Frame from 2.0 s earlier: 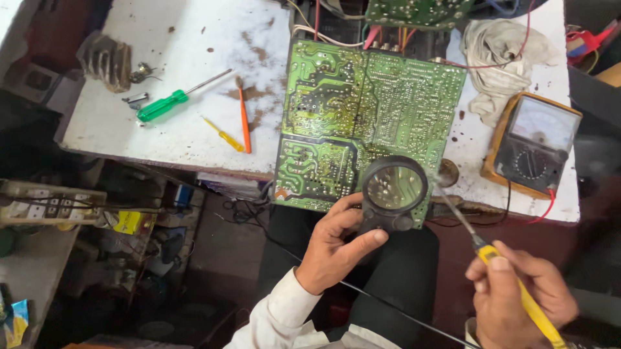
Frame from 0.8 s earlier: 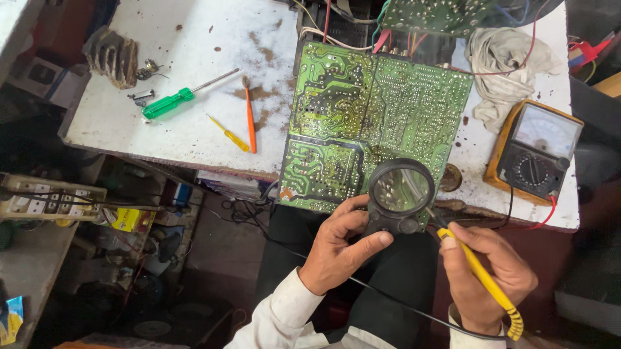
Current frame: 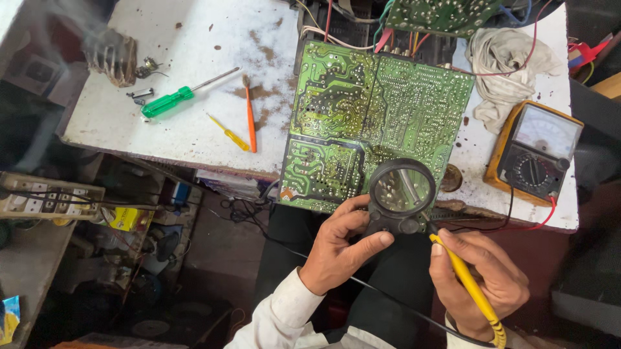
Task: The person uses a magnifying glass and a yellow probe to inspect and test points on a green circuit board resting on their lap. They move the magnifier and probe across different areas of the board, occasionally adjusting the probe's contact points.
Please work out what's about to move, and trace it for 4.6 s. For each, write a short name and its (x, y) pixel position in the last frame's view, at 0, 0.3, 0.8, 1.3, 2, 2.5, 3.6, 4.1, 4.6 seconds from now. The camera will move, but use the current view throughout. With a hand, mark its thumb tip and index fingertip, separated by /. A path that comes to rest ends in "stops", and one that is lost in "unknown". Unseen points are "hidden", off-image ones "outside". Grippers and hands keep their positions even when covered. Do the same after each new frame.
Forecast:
right hand: (440, 243)/(449, 229) (440, 241)/(449, 228) (441, 242)/(449, 228) (446, 243)/(454, 229) (428, 244)/(437, 233) (433, 245)/(440, 232) (435, 242)/(443, 229) (441, 241)/(448, 228) (448, 239)/(454, 227)

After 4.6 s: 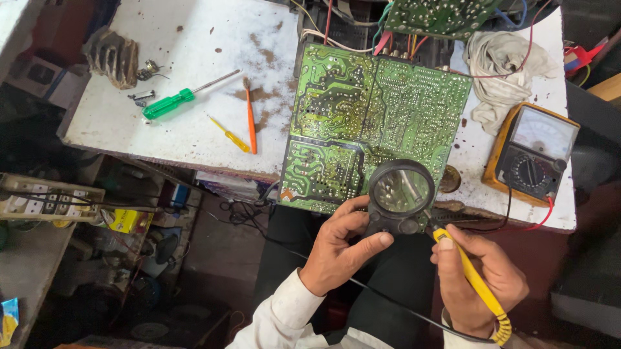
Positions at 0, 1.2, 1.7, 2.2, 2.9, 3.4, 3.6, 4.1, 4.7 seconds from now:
black magnifying glass: (400, 197) (401, 197) (401, 197) (401, 197) (399, 197) (400, 197) (401, 197) (400, 197) (258, 186)
yellow soldering iron probe: (451, 244) (440, 248) (442, 248) (444, 248) (441, 247) (441, 249) (440, 247) (494, 268) (545, 300)
left hand: (387, 240)/(386, 225) (387, 240)/(385, 224) (386, 240)/(384, 226) (386, 239)/(386, 225) (385, 240)/(386, 224) (387, 239)/(386, 224) (387, 240)/(386, 224) (388, 240)/(383, 227) (284, 229)/(283, 222)
right hand: (448, 241)/(454, 230) (434, 243)/(444, 228) (438, 241)/(446, 229) (441, 242)/(449, 230) (437, 240)/(445, 227) (439, 243)/(447, 230) (437, 242)/(444, 229) (496, 266)/(492, 264) (554, 281)/(556, 279)

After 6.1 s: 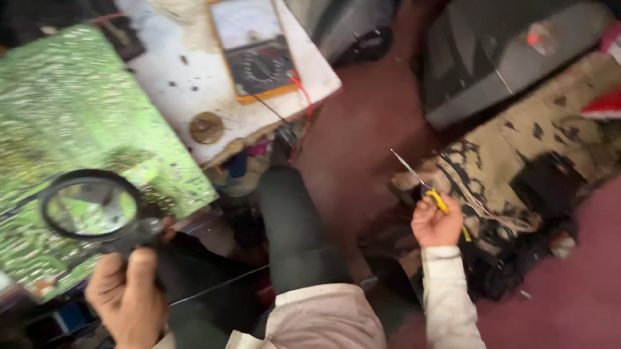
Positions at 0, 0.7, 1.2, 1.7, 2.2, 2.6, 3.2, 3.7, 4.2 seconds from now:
black magnifying glass: (95, 215) (149, 216) (153, 212) (147, 211) (156, 206) stops
yellow soldering iron probe: (436, 198) (341, 188) (275, 177) (239, 219) (232, 211) (218, 219) (216, 221) stops
left hand: (144, 252)/(145, 236) (170, 258)/(169, 255) (164, 260)/(164, 244) (161, 261)/(159, 245) (169, 257)/(169, 245) (169, 256)/(168, 239) stops
right hand: (445, 194)/(438, 195) (344, 180)/(336, 180) (268, 169)/(273, 172) (244, 219)/(233, 203) (232, 209)/(223, 194) (218, 214)/(206, 202) (216, 217)/(203, 205) (219, 222)/(200, 209) (218, 223)/(201, 208)

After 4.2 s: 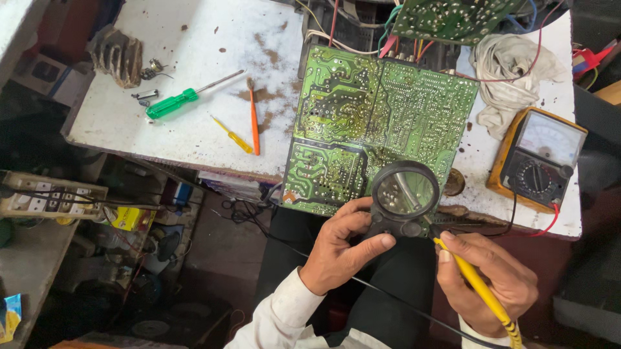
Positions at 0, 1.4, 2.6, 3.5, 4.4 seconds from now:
yellow soldering iron probe: (449, 251) (451, 251) (449, 252) (449, 251) (468, 267)
right hand: (447, 249)/(452, 231) (449, 250)/(454, 232) (448, 250)/(450, 232) (447, 249)/(451, 231) (471, 266)/(473, 261)

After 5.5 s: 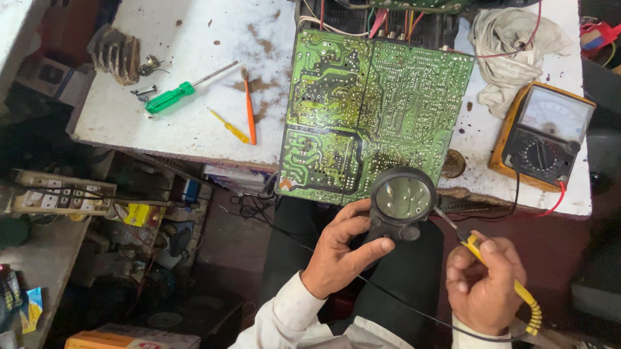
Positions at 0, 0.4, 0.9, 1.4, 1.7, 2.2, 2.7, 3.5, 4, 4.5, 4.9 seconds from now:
yellow soldering iron probe: (475, 248) (469, 241) stops
right hand: (491, 245)/(478, 241) (482, 237)/(467, 233) (479, 235)/(464, 232) (478, 235)/(463, 232) (478, 235)/(464, 232) (479, 235)/(465, 233) stops

